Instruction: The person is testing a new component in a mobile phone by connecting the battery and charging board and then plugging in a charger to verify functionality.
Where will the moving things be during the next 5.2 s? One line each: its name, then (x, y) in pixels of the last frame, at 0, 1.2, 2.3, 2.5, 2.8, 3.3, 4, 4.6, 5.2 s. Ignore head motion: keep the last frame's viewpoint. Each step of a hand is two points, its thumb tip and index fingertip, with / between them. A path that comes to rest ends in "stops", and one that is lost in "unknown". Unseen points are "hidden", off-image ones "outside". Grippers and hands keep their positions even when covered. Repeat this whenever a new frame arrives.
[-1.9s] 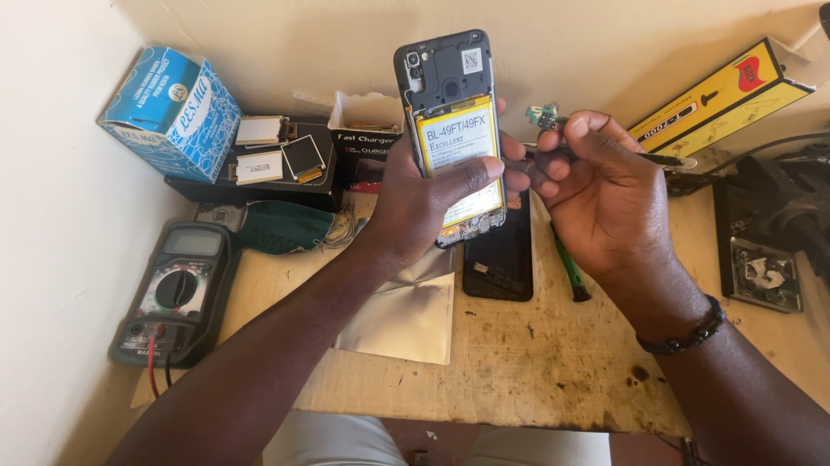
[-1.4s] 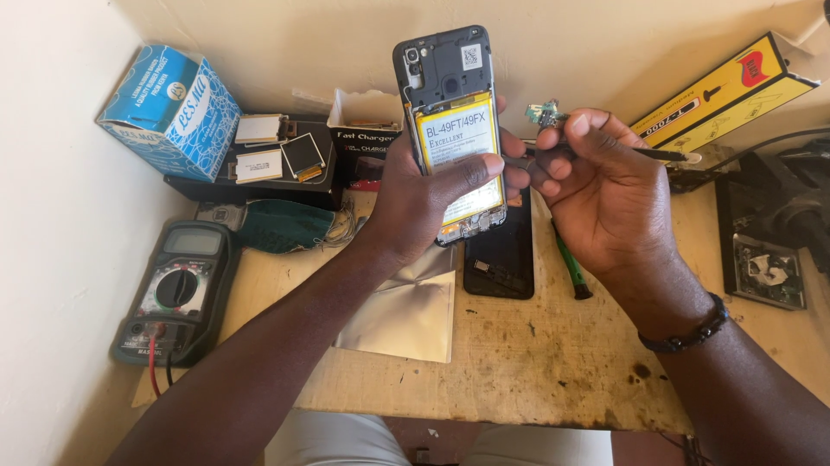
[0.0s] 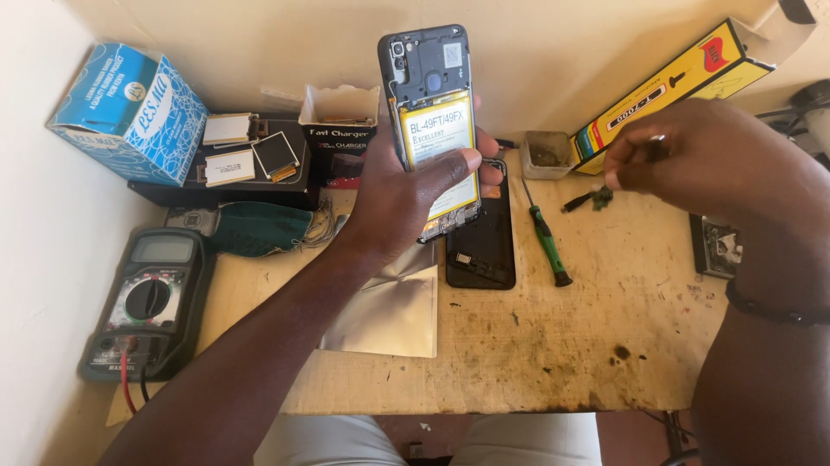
opened smartphone with yellow-edged battery: (433, 132) (465, 180) (478, 192) (478, 193) (477, 196) (508, 225) stops
small charging circuit board with metal port: (602, 198) (588, 214) stops
black tweezers: (586, 197) (604, 250) stops
silver foil pouch: (385, 303) (385, 303) (385, 303) (385, 303) (385, 303) (385, 303) (372, 293) (381, 271) (492, 165)
left hand: (476, 157)/(474, 106) (477, 179)/(495, 173) (426, 140)/(415, 160) (426, 147)/(413, 169) (426, 146)/(409, 176) (440, 141)/(419, 169) (456, 152)/(450, 175) (458, 152)/(452, 171) (495, 174)/(446, 192)
right hand: (616, 174)/(617, 197) (557, 185)/(563, 202) (486, 235)/(487, 163) (481, 232)/(480, 167) (477, 234)/(478, 170) (427, 358)/(392, 320) (386, 377)/(390, 322) (381, 321)/(411, 320) (562, 114)/(564, 124)

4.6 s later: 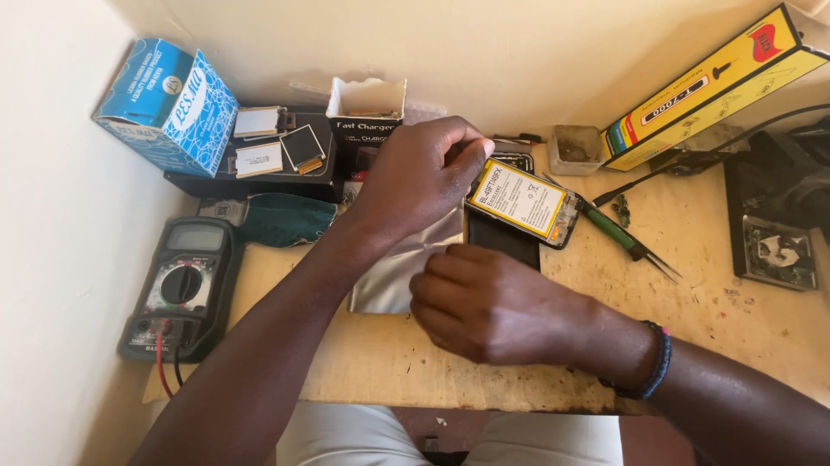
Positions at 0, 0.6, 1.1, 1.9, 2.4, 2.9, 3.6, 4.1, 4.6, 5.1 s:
silver foil pouch: (406, 263) (521, 157) (505, 141) (528, 130) (531, 142) (519, 98) (462, 105) (432, 81) (478, 141) (418, 279)
left hand: (486, 144)/(478, 164) (525, 167)/(474, 185) (452, 100)/(450, 93) (448, 96)/(457, 100) (467, 103)/(466, 90) (554, 176)/(527, 91) (503, 107)/(478, 34) (444, 100)/(416, 92) (472, 162)/(489, 102) (424, 246)/(396, 232)
right hand: (406, 312)/(435, 312) (598, 105)/(599, 115) (579, 130)/(590, 85) (607, 112)/(621, 95) (568, 128)/(540, 100) (530, 156)/(510, 114) (521, 180)/(497, 134) (514, 185)/(506, 170) (529, 258)/(488, 223) (521, 253)/(501, 229)

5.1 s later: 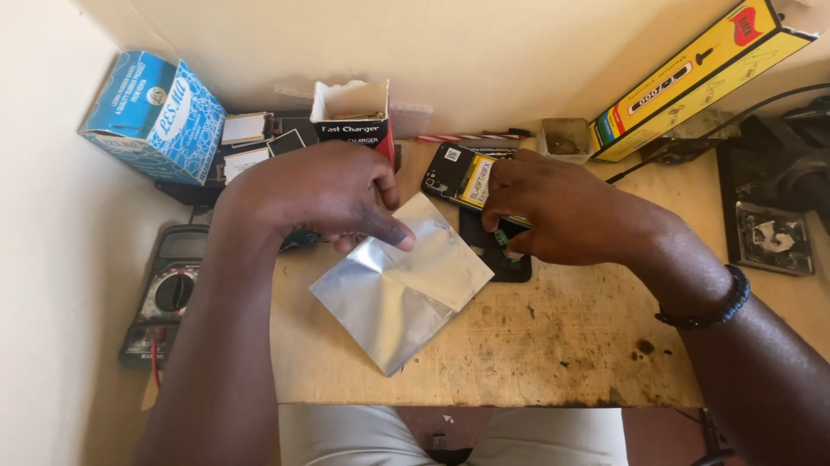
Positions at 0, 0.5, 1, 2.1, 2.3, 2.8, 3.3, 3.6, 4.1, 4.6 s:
opened smartphone with yellow-edged battery: (480, 184) (480, 184) (480, 184) (480, 184) (480, 184) (480, 184) (480, 184) (480, 184) (487, 186) (483, 167)
silver foil pouch: (402, 282) (403, 287) (364, 302) stops
small green charging circuit board: (504, 243) (504, 243) (501, 243) (495, 123) (486, 120) (498, 146) (559, 112) (530, 144) hidden hidden
left hand: (408, 249)/(381, 235) (431, 257)/(442, 222) (431, 244)/(449, 234) (492, 144)/(489, 107) (473, 125)/(479, 101) (491, 137)/(499, 106) (501, 180)/(508, 180) (485, 214)/(480, 217) (479, 195)/(461, 213) (483, 232)/(457, 255)
right hand: (511, 251)/(490, 227) (500, 248)/(482, 225) (496, 255)/(496, 227) (521, 119)/(521, 115) (507, 138)/(508, 129) (504, 149)/(501, 129) (564, 103)/(564, 96) (526, 139)/(524, 127) (490, 235)/(475, 144) (489, 214)/(494, 135)

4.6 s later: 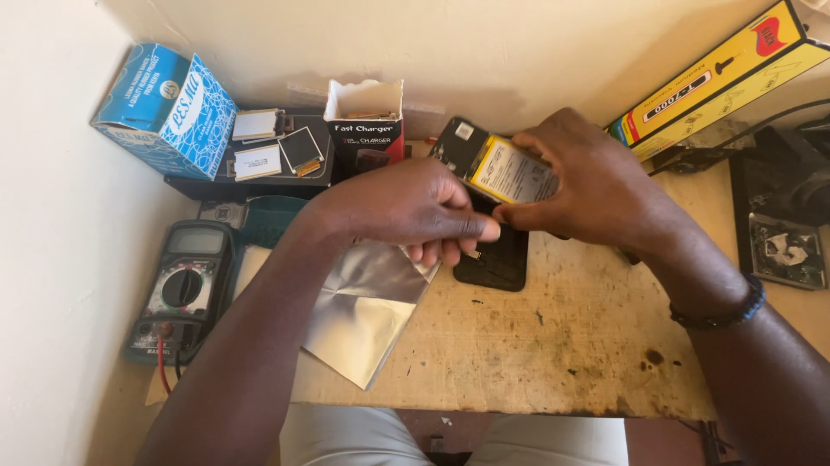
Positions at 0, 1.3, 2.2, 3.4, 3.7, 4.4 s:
opened smartphone with yellow-edged battery: (506, 170) (419, 75) (436, 93) (469, 72) stops
small green charging circuit board: hidden (534, 140) (497, 157) (508, 157) stops
left hand: (497, 235)/(470, 257) (415, 67)/(439, 28) (432, 74)/(465, 63) (492, 169)/(486, 82) stops
right hand: (501, 216)/(508, 137) (539, 140)/(536, 115) (517, 154)/(534, 135) (527, 157)/(520, 141) (524, 158)/(526, 147) (521, 166)/(523, 148)

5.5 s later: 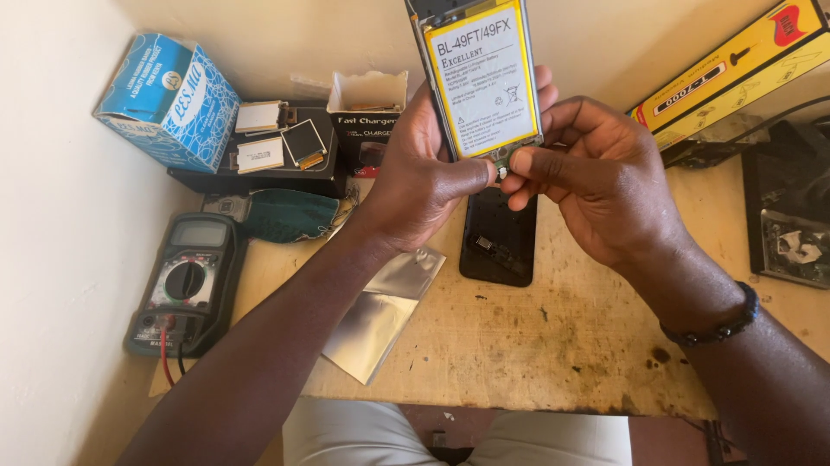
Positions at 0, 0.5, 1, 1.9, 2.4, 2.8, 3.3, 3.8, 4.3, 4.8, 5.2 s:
opened smartphone with yellow-edged battery: (477, 67) (475, 65) (487, 64) (482, 64) (475, 69) (452, 67) (452, 70) (441, 90) (495, 149) (512, 180) (518, 139)
small green charging circuit board: (508, 159) (509, 155) (515, 156) (520, 156) (520, 162) (510, 159) (503, 165) (499, 177) (458, 240) (447, 206) (459, 153)
left hand: (495, 175)/(511, 69) (496, 168)/(503, 67) (484, 158)/(517, 66) (504, 165)/(508, 74) (515, 161)/(519, 61) (494, 164)/(508, 59) (493, 165)/(512, 66) (453, 88)/(495, 56) (451, 80)/(557, 154) (434, 74)/(531, 171) (476, 112)/(494, 148)
right hand: (520, 158)/(526, 141) (505, 165)/(514, 136) (508, 165)/(523, 143) (535, 169)/(532, 139) (526, 167)/(518, 152) (499, 171)/(529, 138) (506, 166)/(509, 149) (520, 179)/(522, 154) (566, 167)/(585, 71) (501, 227)/(490, 130) (494, 184)/(500, 107)

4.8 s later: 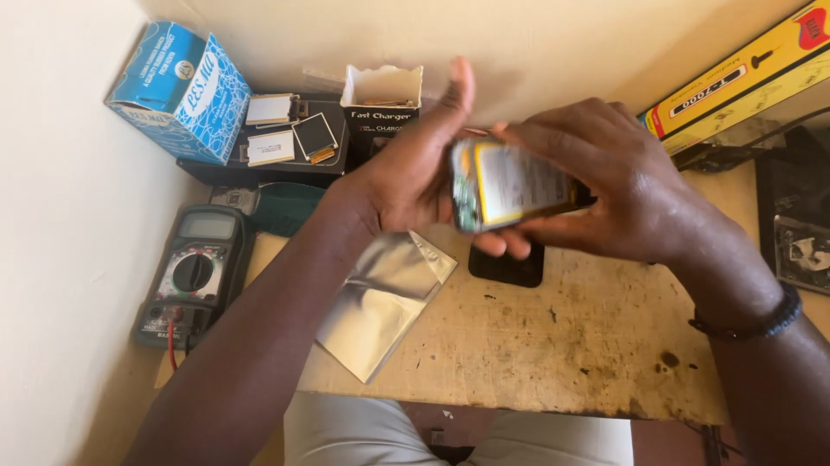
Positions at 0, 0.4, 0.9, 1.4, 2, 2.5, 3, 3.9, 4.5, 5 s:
opened smartphone with yellow-edged battery: (532, 180) (539, 138) (539, 143) (551, 135) (547, 143) (547, 148) (549, 150) (545, 143) stops
small green charging circuit board: (464, 205) (478, 151) (484, 151) (517, 122) (512, 132) (512, 137) hidden hidden hidden hidden
left hand: (459, 70)/(550, 172) (499, 111)/(513, 148) (502, 99)/(526, 151) (499, 104)/(532, 72) (518, 156)/(515, 114) (514, 149)/(513, 119) (523, 145)/(514, 113) (527, 152)/(517, 109) (526, 154)/(520, 111) (525, 151)/(524, 115)
right hand: (517, 228)/(511, 129) (511, 184)/(521, 106) (505, 179)/(496, 150) (536, 164)/(531, 114) (528, 183)/(530, 129) (531, 185)/(528, 134) (531, 176)/(523, 125) (543, 160)/(533, 121) (537, 153)/(535, 126) (541, 149)/(536, 124)

